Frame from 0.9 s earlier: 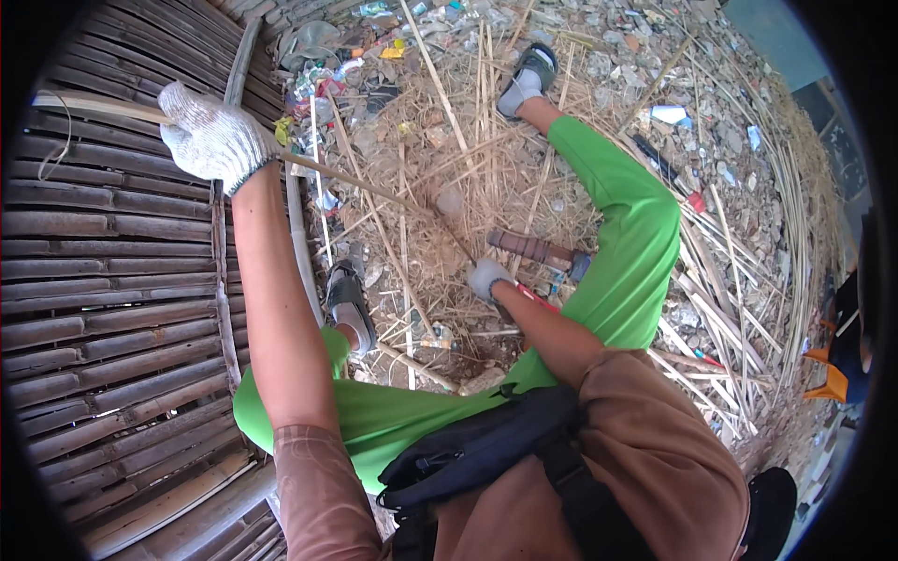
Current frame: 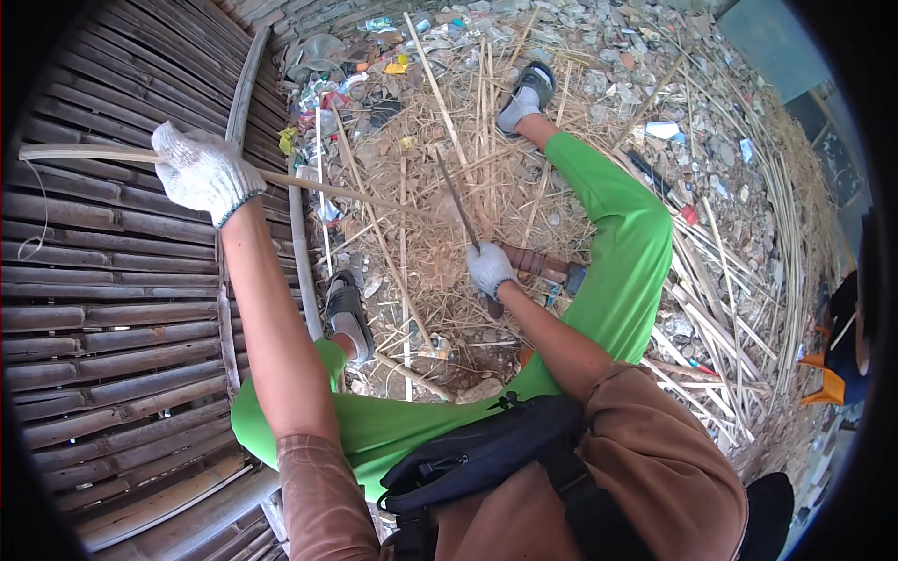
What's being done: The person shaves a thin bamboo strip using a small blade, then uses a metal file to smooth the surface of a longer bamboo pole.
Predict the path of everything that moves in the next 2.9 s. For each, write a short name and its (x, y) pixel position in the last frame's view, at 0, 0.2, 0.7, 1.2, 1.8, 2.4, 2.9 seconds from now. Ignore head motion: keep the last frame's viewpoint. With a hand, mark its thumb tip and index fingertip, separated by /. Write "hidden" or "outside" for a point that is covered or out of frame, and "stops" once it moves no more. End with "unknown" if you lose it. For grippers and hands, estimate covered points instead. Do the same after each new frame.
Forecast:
long thin bamboo strip: (281, 178) (280, 179) (288, 173) (284, 177) (289, 178) (268, 185) (273, 151)
long metal knife: (470, 234) (470, 229) (466, 254) (471, 249) (462, 261) (469, 266) (470, 262)
left hand: (163, 128)/(179, 130) (161, 135)/(172, 135) (166, 123)/(180, 128) (169, 127)/(173, 128) (171, 125)/(166, 138) (145, 155)/(157, 154) (133, 133)/(191, 126)
right hand: (468, 245)/(472, 258) (467, 241)/(473, 249) (468, 270)/(477, 276) (470, 261)/(471, 275) (463, 273)/(471, 281) (466, 279)/(474, 292) (466, 268)/(472, 278)

